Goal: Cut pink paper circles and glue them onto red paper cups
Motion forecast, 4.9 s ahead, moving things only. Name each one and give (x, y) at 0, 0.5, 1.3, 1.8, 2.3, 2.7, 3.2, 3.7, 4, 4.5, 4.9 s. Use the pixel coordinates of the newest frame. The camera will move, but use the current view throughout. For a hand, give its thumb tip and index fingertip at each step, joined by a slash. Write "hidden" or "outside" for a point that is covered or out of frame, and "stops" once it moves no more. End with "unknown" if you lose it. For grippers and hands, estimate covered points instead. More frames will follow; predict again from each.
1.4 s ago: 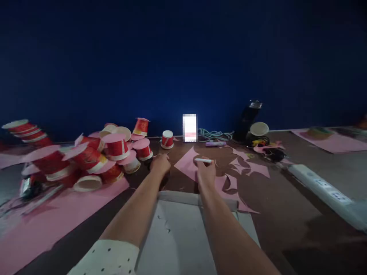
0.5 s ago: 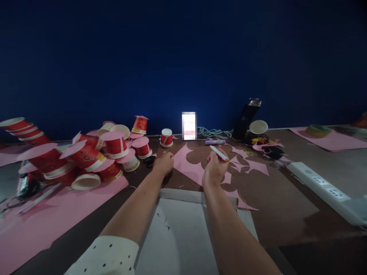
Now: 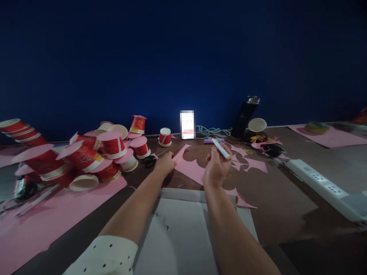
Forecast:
red paper cup with white base: (165, 137) (165, 137) (166, 135) (167, 123) (177, 154) (182, 160) stops
pink paper scrap with circular cutouts: (188, 165) (184, 166) (192, 174) stops
left hand: (176, 162)/(173, 155) (168, 153)/(165, 145) (174, 138)/(161, 128) (170, 121)/(158, 114) (182, 155)/(171, 146) (188, 160)/(180, 151) (187, 163)/(180, 152) (188, 162)/(182, 152) (190, 162)/(183, 152) (173, 149)/(168, 146) (184, 155)/(175, 147)
right hand: (215, 149)/(222, 145) (219, 148)/(225, 144) (212, 147)/(217, 144) (212, 148)/(217, 145) (214, 150)/(221, 147) (213, 150)/(219, 147) (212, 150)/(218, 146) (211, 150)/(216, 146) stops

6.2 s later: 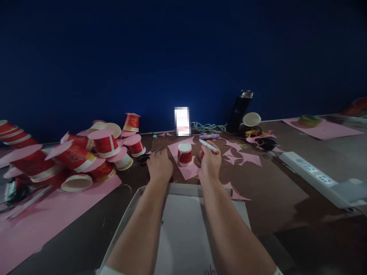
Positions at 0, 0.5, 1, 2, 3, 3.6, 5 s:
white marker pen: (209, 146) (208, 145) (208, 145) (207, 145) (201, 146) (197, 148) (204, 147)
red paper cup with white base: (185, 154) (185, 154) (185, 154) (185, 154) (170, 149) (169, 149) (154, 146)
pink paper scrap with circular cutouts: (186, 168) (186, 167) (183, 171) hidden (179, 162) (179, 163) (184, 151)
left hand: (169, 160)/(171, 153) (191, 181)/(192, 179) (181, 181)/(183, 180) unknown
right hand: (203, 145)/(208, 142) (203, 145)/(208, 142) (203, 146)/(208, 141) (203, 145)/(208, 141) (197, 147)/(200, 142) (193, 148)/(195, 143) (197, 142)/(198, 140)

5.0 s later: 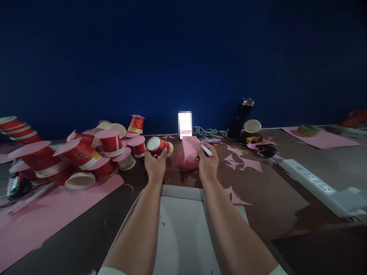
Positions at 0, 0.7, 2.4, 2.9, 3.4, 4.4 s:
white marker pen: (206, 150) (203, 142) (190, 149) stops
red paper cup with white base: (160, 147) (184, 155) stops
pink paper scrap with circular cutouts: (189, 153) (257, 177) stops
rectangular pink paper sheet: (52, 215) (52, 215) (55, 215) (65, 212) (65, 210) (54, 201)
left hand: (166, 148)/(154, 146) (184, 159)/(168, 145) outside (14, 262)/(9, 241) (35, 231)/(58, 212) outside/(3, 207)
right hand: (200, 146)/(201, 143) (196, 148)/(202, 136) (188, 151)/(189, 144) (189, 153)/(188, 144) stops

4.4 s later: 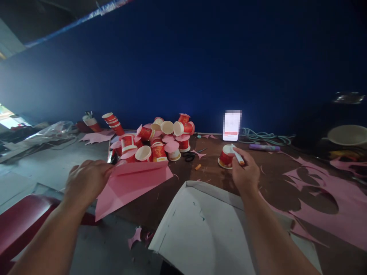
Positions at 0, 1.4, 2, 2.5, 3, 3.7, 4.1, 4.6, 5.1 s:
white marker pen: (237, 155) (267, 158) hidden hidden (298, 151) (265, 150) (249, 148) (229, 153) (228, 153)
red paper cup with white base: (227, 156) (227, 156) (232, 156) (246, 152) (268, 146) (246, 151) (233, 154) (218, 160) (217, 161)
rectangular pink paper sheet: (132, 172) (167, 148) (242, 132) (235, 152) (230, 162) (242, 167) (257, 162) (253, 163) (253, 163)
left hand: (112, 167)/(113, 169) (146, 133)/(145, 138) (210, 150)/(214, 138) (225, 165)/(232, 157) (239, 185)/(231, 170) (223, 174)/(219, 162) (214, 177)/(212, 173) (198, 166)/(199, 167) (201, 166)/(200, 167)
right hand: (235, 157)/(234, 148) (258, 156)/(267, 151) (228, 157)/(242, 147) unknown

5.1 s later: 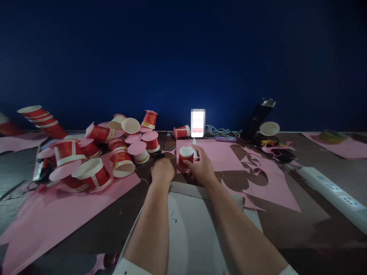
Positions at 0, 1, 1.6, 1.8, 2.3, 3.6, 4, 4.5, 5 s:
white marker pen: (195, 148) (205, 147) (212, 150) (211, 150) (210, 152) (203, 160) (205, 159) (207, 156) (206, 154)
left hand: (171, 165)/(170, 166) (168, 150)/(172, 142) (191, 155)/(186, 145) (191, 155)/(189, 148) stops
right hand: (186, 160)/(191, 145) (193, 154)/(202, 141) (209, 147)/(206, 148) (208, 148)/(205, 149) (206, 150)/(204, 153) (200, 162)/(199, 167) (203, 160)/(201, 165) (204, 155)/(202, 160) (202, 154)/(199, 159)

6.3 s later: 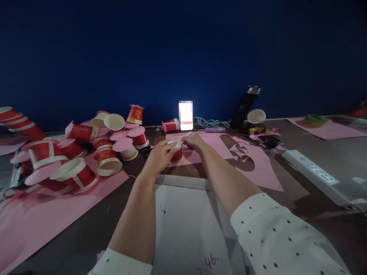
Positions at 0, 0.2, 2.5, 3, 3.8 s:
white marker pen: (187, 136) (187, 136) (171, 135) (160, 137) (198, 137)
right hand: (183, 141)/(183, 142) (183, 141)/(183, 142) (168, 144)/(172, 142) (159, 141)/(161, 139) (194, 135)/(192, 139)

